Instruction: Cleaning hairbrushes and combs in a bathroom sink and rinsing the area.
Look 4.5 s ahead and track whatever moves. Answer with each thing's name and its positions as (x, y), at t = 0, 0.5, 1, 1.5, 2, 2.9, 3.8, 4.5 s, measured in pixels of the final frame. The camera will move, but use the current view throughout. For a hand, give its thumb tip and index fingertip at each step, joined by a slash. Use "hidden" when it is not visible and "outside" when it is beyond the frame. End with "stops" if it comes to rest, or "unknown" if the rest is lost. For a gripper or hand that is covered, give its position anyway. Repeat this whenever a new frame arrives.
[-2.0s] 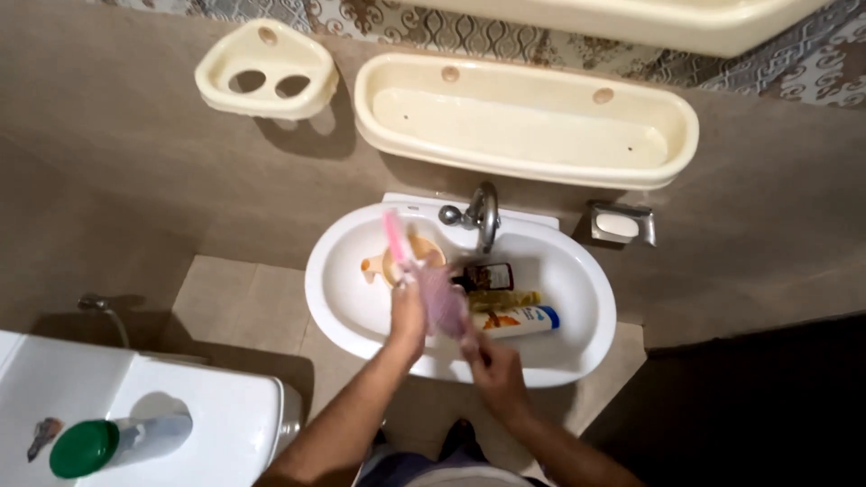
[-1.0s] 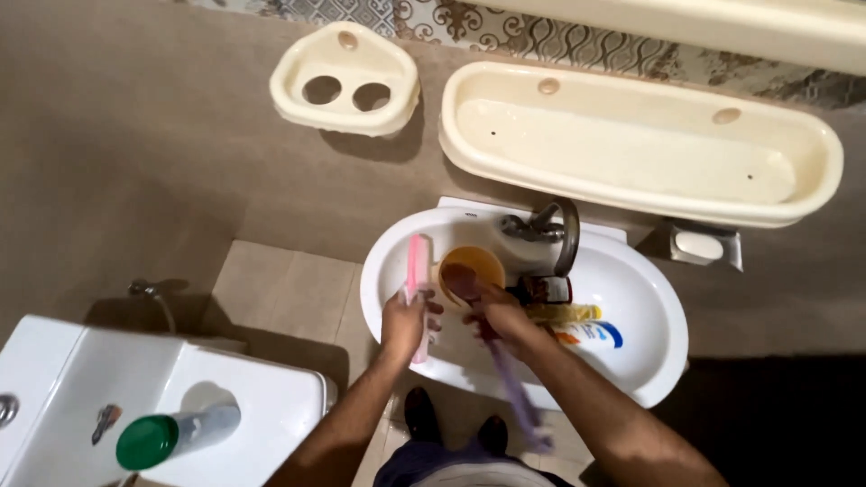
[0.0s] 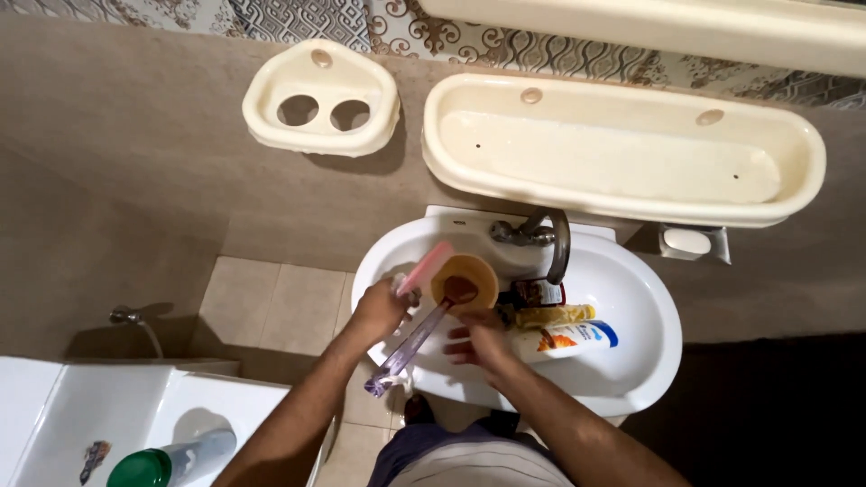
pink comb: (413, 280) (487, 296) (506, 280) (520, 281) (483, 287) (490, 294) (501, 293) (445, 268)
chrome tap knob: (544, 235) (546, 220) (530, 218) (505, 229) stops
left hand: (411, 295)/(415, 290) (488, 301)/(481, 279) (505, 282)/(506, 269) (521, 253)/(520, 253) (464, 265)/(476, 274) (480, 273)/(489, 278) (473, 269)/(479, 267) (447, 269)/(451, 267)
right hand: (466, 315)/(460, 316) (533, 225)/(535, 215) (518, 235)/(513, 201) (540, 262)/(548, 276) (487, 268)/(488, 274) (507, 282)/(509, 279) (512, 294)/(518, 298) (468, 261)/(467, 259)

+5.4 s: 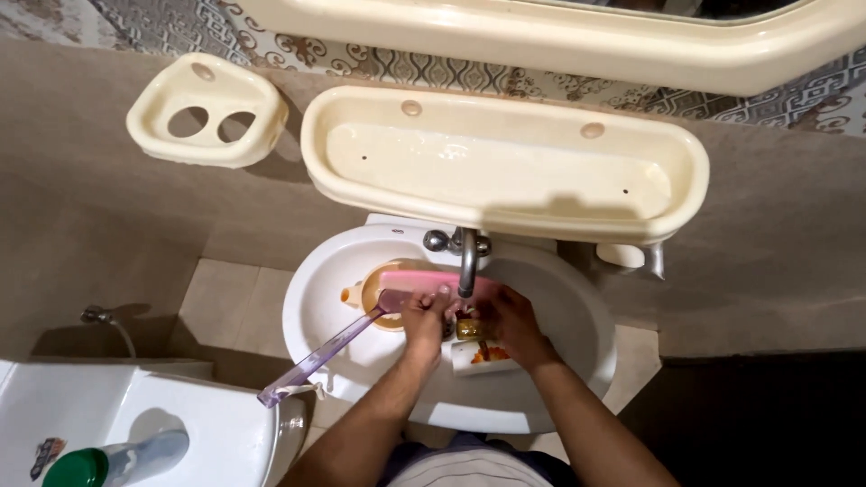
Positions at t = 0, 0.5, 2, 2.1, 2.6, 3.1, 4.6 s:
pink comb: (440, 283) (437, 298) (455, 329) (469, 332) (497, 302) (461, 312) (334, 282)
long-handled purple brush: (338, 342) (338, 342) (338, 342) (338, 342) (338, 342) (338, 342) (418, 336)
chrome tap knob: (483, 245) (483, 245) hidden hidden hidden (500, 235) (489, 231)
left hand: (446, 291)/(443, 292) (449, 313)/(439, 289) (454, 321)/(457, 307) (459, 320)/(465, 305) (490, 284)/(492, 279) (453, 292)/(453, 289) (315, 268)/(326, 247)
right hand: (492, 294)/(483, 291) (474, 289)/(473, 273) (455, 278)/(448, 274) (461, 288)/(454, 280) (496, 297)/(489, 293) (493, 244)/(492, 215) (445, 310)/(455, 312)

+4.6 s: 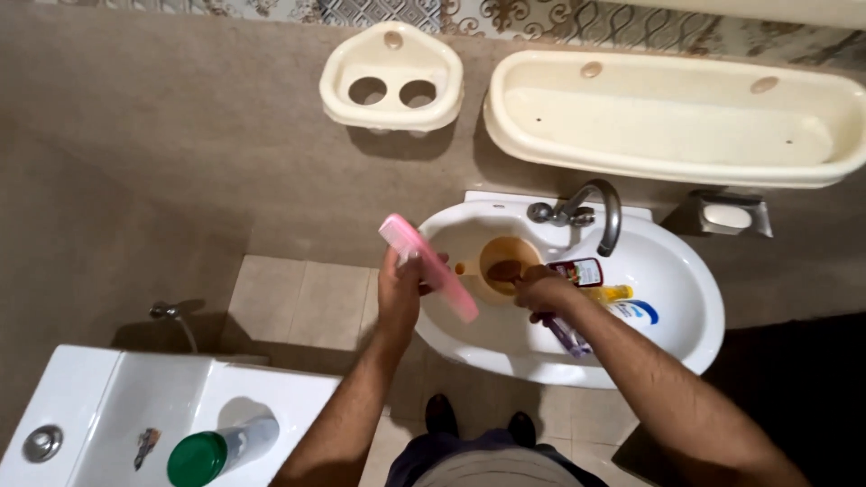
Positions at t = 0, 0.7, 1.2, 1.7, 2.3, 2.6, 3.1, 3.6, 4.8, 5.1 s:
pink comb: (429, 266) (429, 280) (418, 239) (409, 239) (403, 243) (412, 243) (427, 257) (404, 256) (428, 263) (381, 242)
long-handled purple brush: (544, 306) (579, 298) (529, 329) (515, 326) (511, 326) (498, 311) (493, 292) (493, 316) (506, 322) (506, 337)
left hand: (415, 252)/(417, 234) (407, 255)/(420, 246) (391, 228)/(413, 211) (392, 232)/(417, 208) (380, 242)/(416, 216) (393, 240)/(426, 218) (407, 240)/(446, 220) (389, 248)/(412, 227) (398, 254)/(418, 238) (364, 233)/(377, 221)
right hand: (513, 295)/(519, 297) (573, 307)/(556, 280) (547, 357)/(534, 321) (533, 348)/(521, 314) (524, 342)/(511, 312) (510, 326)/(500, 299) (501, 310)/(493, 284) (499, 327)/(490, 295) (512, 335)/(506, 303) (517, 350)/(509, 321)

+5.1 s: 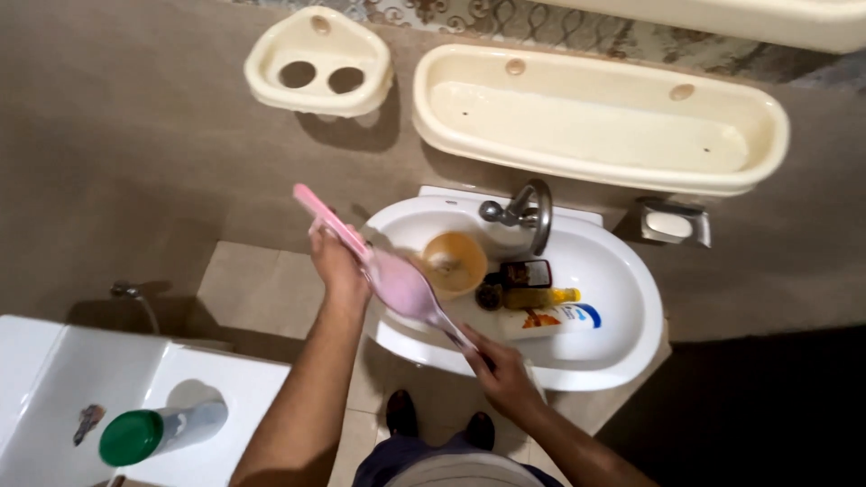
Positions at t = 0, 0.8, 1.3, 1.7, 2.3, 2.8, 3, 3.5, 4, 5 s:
pink comb: (345, 235) (387, 227) (394, 249) (443, 295) (406, 268) (448, 276) (415, 266) (368, 235) (397, 241) (421, 276)
long-handled purple brush: (457, 335) (461, 322) (459, 321) (463, 300) (458, 311) (475, 282) (463, 311) (457, 341) (461, 313) (474, 325)
left hand: (327, 224)/(344, 214) (367, 217)/(395, 203) (382, 237)/(410, 226) (412, 264)/(434, 256) (394, 257)/(414, 255) (428, 248)/(444, 242) (405, 244)/(421, 236) (352, 234)/(374, 232) (382, 210)/(405, 202) (400, 251)/(433, 254)
right hand: (466, 349)/(462, 320) (471, 335)/(468, 307) (473, 339)/(472, 310) (470, 320)/(470, 293) (466, 325)/(466, 299) (484, 295)/(486, 271) (473, 322)/(474, 298) (475, 360)/(472, 337) (475, 320)/(468, 304) (484, 337)/(484, 322)

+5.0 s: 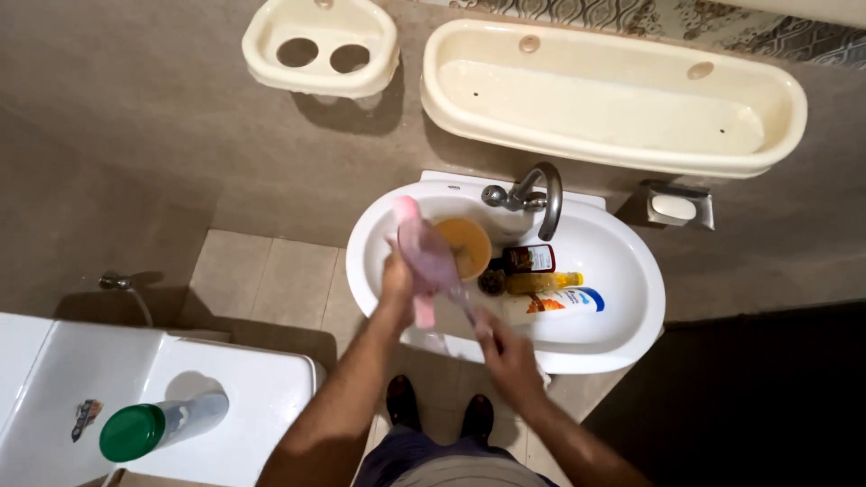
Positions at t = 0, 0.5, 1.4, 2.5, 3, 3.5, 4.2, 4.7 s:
pink comb: (415, 264) (426, 234) (546, 303) (545, 240) (544, 275) (583, 278) (523, 292) (523, 292)
long-handled purple brush: (472, 313) (519, 342) (659, 337) (618, 276) stops
chrome tap knob: (534, 202) (534, 202) (534, 202) (560, 212) (571, 214) (568, 214) stops
left hand: (394, 238)/(426, 242) (400, 221)/(422, 215) (493, 284)/(487, 268) (530, 281)/(518, 265) (510, 309)/(509, 290) (525, 308)/(526, 296) (511, 269)/(520, 264) (506, 264)/(512, 264)
right hand: (480, 324)/(479, 309) (505, 362)/(503, 340) (596, 348)/(589, 317) (562, 202)/(546, 207) (540, 233)/(547, 204) (552, 229)/(568, 216) (533, 267)/(521, 266) (510, 268)/(499, 273)

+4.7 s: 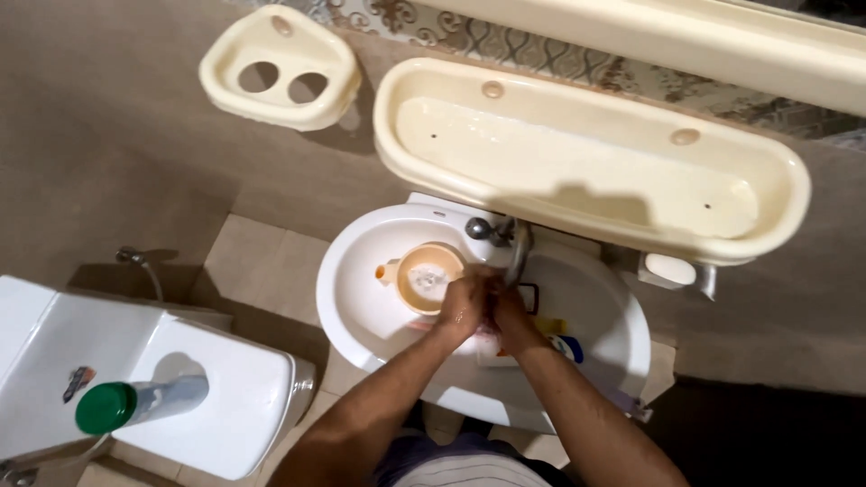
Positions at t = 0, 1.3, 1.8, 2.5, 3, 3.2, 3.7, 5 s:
long-handled purple brush: (602, 387) (602, 387) (602, 387) (602, 387) (602, 387) (602, 387) (556, 316) (808, 205)
orange plastic mug: (430, 279) (430, 279) (445, 272) (431, 266) (391, 197) (377, 156) (387, 118) (485, 109)
chrome tap knob: (530, 232) (530, 232) (530, 232) (548, 234) hidden hidden hidden hidden
left hand: (484, 275)/(493, 276) (470, 304)/(471, 297) (423, 268)/(416, 261) (403, 263)/(400, 248) (352, 205)/(347, 169) (335, 157)/(330, 123) (352, 80)/(335, 51) (464, 38)/(438, 34)
right hand: (493, 279)/(482, 282) (502, 277)/(495, 271) (509, 276)/(506, 271) (540, 237)/(546, 224) (543, 263)/(544, 254) (560, 260)/(561, 259) (554, 323)/(539, 299) (741, 205)/(732, 169)

